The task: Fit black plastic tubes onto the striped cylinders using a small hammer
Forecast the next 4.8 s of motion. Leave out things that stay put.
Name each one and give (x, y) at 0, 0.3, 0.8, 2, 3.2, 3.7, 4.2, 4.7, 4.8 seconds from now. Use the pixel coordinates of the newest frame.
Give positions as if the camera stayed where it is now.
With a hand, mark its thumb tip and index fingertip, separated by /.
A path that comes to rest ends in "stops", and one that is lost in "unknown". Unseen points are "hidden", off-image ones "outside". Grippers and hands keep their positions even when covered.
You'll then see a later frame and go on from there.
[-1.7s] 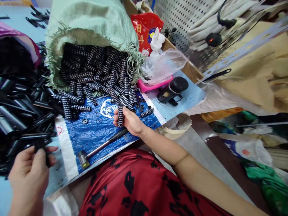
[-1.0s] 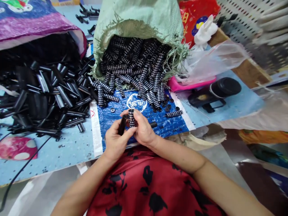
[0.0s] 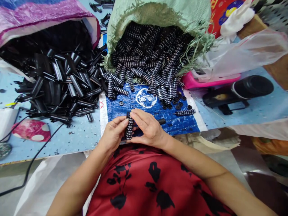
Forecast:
small hammer with yellow tip: (140, 129) (138, 130) (131, 130) (135, 130) (135, 130) (135, 130) (136, 130) (126, 125) (125, 134)
black plastic tube: (126, 128) (109, 121) (110, 124) hidden hidden hidden hidden hidden hidden
black plastic tube: hidden hidden hidden (97, 121) (118, 124) (120, 125) (109, 121) (111, 125) (110, 126)
striped cylinder: hidden hidden hidden (108, 80) (124, 125) (124, 126) hidden hidden hidden
left hand: (130, 121)/(130, 119) (113, 123)/(111, 119) (116, 128)/(109, 124) (97, 125)/(100, 122) (128, 124)/(124, 123) (121, 121)/(124, 118) (111, 122)/(109, 121) (115, 126)/(108, 124) (117, 126)/(109, 123)
right hand: (129, 142)/(132, 114) (138, 129)/(138, 127) (130, 133)/(126, 127) (105, 92)/(105, 94) (127, 141)/(125, 112) (124, 138)/(123, 114) (135, 131)/(135, 128) (128, 128)/(124, 122) (125, 137)/(121, 131)

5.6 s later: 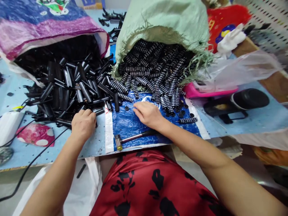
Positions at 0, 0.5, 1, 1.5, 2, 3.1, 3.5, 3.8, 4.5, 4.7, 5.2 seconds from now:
small hammer with yellow tip: (139, 136) (139, 136) (139, 136) (139, 136) (139, 136) (142, 123) (132, 141) (139, 140) (144, 134) stops
black plastic tube: hidden (101, 122) (120, 130) (125, 126) (129, 130) (115, 130) (114, 132) (85, 161) hidden hidden hidden
striped cylinder: hidden (136, 102) (143, 123) (132, 125) (133, 130) hidden hidden hidden hidden hidden hidden
black plastic tube: hidden hidden hidden hidden hidden hidden hidden hidden (117, 102) (114, 109) (122, 128)
striped cylinder: hidden hidden hidden hidden hidden hidden hidden hidden (170, 100) (174, 101) (158, 117)
left hand: (96, 115)/(95, 120) (100, 119)/(97, 117) (125, 124)/(124, 124) (137, 127)/(133, 127) (129, 122)/(133, 123) (120, 130)/(114, 130) (122, 131)/(114, 129) (99, 156)/(93, 152) (117, 106)/(116, 106) (114, 110)/(113, 109) (127, 119)/(125, 117)
right hand: (133, 110)/(132, 108) (138, 108)/(137, 99) (143, 110)/(133, 117) (134, 145)/(135, 106) (133, 144)/(137, 121) (143, 127)/(140, 123) (134, 143)/(131, 139) (140, 141)/(139, 137) (171, 106)/(173, 101) (176, 109)/(176, 103) (163, 100)/(152, 109)

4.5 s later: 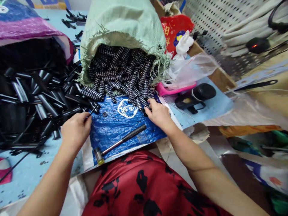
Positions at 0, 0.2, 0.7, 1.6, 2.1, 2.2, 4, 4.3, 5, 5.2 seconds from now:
black plastic tube: (91, 113) (86, 122) (96, 142) (104, 139) (107, 144) (98, 138) hidden hidden hidden hidden
striped cylinder: (144, 103) (146, 103) (132, 122) (114, 141) (111, 145) (102, 139) hidden hidden hidden hidden
black plastic tube: hidden hidden hidden hidden hidden hidden (58, 138) (71, 138) (107, 137) (112, 136)
striped cylinder: hidden hidden hidden hidden hidden hidden (154, 95) (155, 96) (128, 132) (119, 132)
left hand: (91, 117)/(90, 117) (85, 124)/(85, 122) (99, 132)/(100, 128) (102, 132)/(111, 138) (109, 138)/(112, 133) (101, 139)/(100, 134) (65, 138)/(59, 142) unknown
right hand: (146, 108)/(147, 103) (149, 111)/(149, 105) (133, 105)/(126, 115) (114, 160)/(113, 130) (113, 165)/(111, 131) (116, 157)/(112, 136) (148, 103)/(151, 98) (156, 100)/(157, 96) (128, 115)/(119, 122) (121, 129)/(115, 119)

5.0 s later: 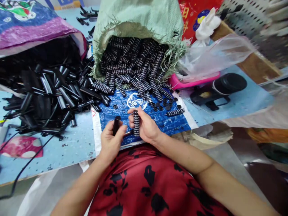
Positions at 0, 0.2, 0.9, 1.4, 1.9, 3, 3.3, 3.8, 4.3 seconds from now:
small hammer with yellow tip: (130, 133) (130, 133) (130, 133) (130, 134) (124, 126) (128, 134) stops
black plastic tube: (116, 127) (121, 126) (119, 132) (104, 126) (101, 134) hidden hidden hidden hidden
striped cylinder: (136, 123) (128, 123) (122, 133) hidden hidden hidden hidden hidden hidden
black plastic tube: hidden hidden hidden hidden hidden (86, 105) (92, 125) (112, 127) (118, 124)
striped cylinder: hidden hidden hidden hidden hidden (157, 90) (159, 91) (141, 116) (125, 122)
left hand: (126, 125)/(123, 123) (132, 126)/(128, 124) (120, 125)/(123, 124) (108, 127)/(107, 124) (107, 133)/(101, 133) (87, 110)/(87, 111) (93, 124)/(93, 125) (117, 123)/(114, 120) (130, 124)/(126, 122)
right hand: (137, 106)/(128, 113) (130, 119)/(124, 110) (125, 142)/(121, 123) (128, 137)/(127, 128) (125, 128)/(125, 126) (159, 101)/(158, 101) (159, 97)/(161, 89) (140, 102)/(132, 110) (127, 131)/(125, 103)

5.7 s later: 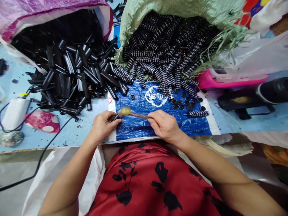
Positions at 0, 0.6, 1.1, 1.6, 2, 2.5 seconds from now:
small hammer with yellow tip: (148, 118) (135, 134) (145, 128) (152, 125) stops
black plastic tube: (113, 118) (117, 123) (91, 161) hidden hidden hidden
black plastic tube: hidden hidden hidden hidden (117, 110) (132, 119)
striped cylinder: hidden hidden hidden (189, 86) (189, 92) (158, 114)
left hand: (120, 120)/(116, 118) (125, 122)/(117, 119) (106, 110)/(108, 103) (127, 107)/(122, 110) (125, 105)/(116, 100) (137, 113)/(136, 115)
right hand: (149, 121)/(147, 118) (135, 135)/(136, 133) (140, 132)/(141, 126) (194, 94)/(196, 87) (198, 98)/(190, 92) (164, 94)/(151, 104)

